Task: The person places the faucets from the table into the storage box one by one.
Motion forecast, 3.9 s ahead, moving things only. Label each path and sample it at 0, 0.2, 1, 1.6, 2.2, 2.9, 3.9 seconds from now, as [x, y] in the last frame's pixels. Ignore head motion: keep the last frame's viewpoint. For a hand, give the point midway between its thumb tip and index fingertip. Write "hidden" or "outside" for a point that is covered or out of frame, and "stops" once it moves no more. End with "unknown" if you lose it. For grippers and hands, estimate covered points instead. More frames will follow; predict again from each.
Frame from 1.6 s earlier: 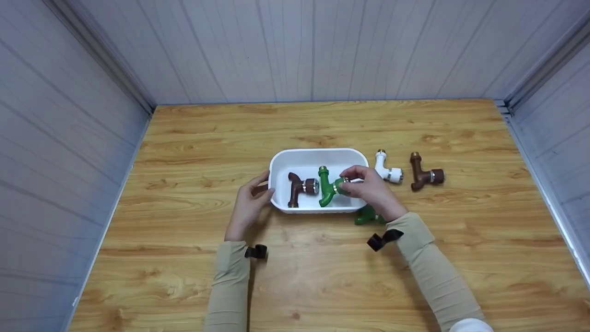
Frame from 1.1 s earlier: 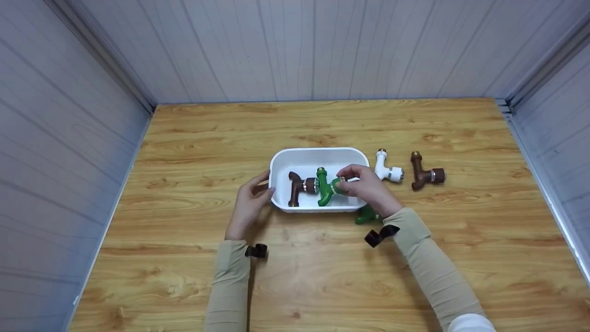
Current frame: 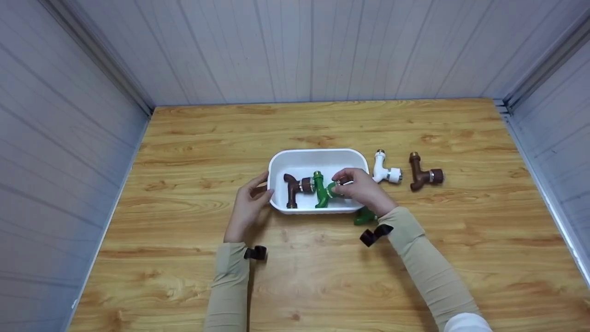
right hand: [330, 185] [330, 186] [329, 186] [330, 185] [331, 179] [337, 173] [357, 167]

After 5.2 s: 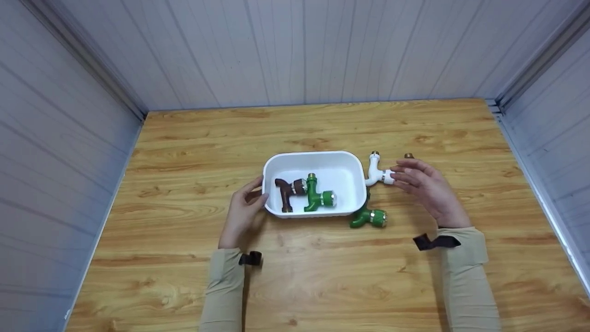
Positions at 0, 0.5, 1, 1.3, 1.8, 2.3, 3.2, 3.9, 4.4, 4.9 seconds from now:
brown plastic faucet: [410, 159] [410, 159] [410, 159] [410, 159] [410, 159] [410, 159] [410, 159] [413, 179] stops
right hand: [398, 164] [413, 166] [429, 168] [439, 168] [449, 165] [446, 165] [433, 168] [430, 169] stops

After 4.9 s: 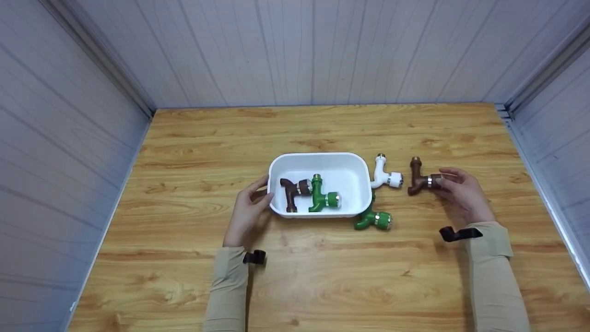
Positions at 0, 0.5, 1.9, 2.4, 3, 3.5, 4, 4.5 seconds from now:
brown plastic faucet: [420, 181] [420, 181] [422, 178] [414, 173] [403, 173] [390, 174] [372, 176] [356, 178]
right hand: [435, 172] [433, 174] [435, 176] [428, 171] [418, 170] [405, 169] [387, 170] [369, 172]

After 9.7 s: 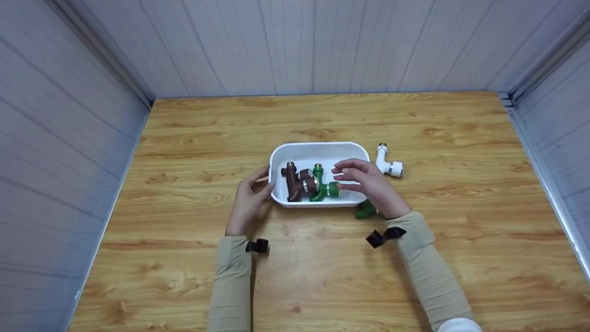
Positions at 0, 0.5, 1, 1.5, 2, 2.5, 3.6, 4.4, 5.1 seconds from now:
right hand: [337, 166] [352, 166] [367, 167] [380, 172] [390, 177] [393, 184] [387, 193] [381, 203] [382, 202]

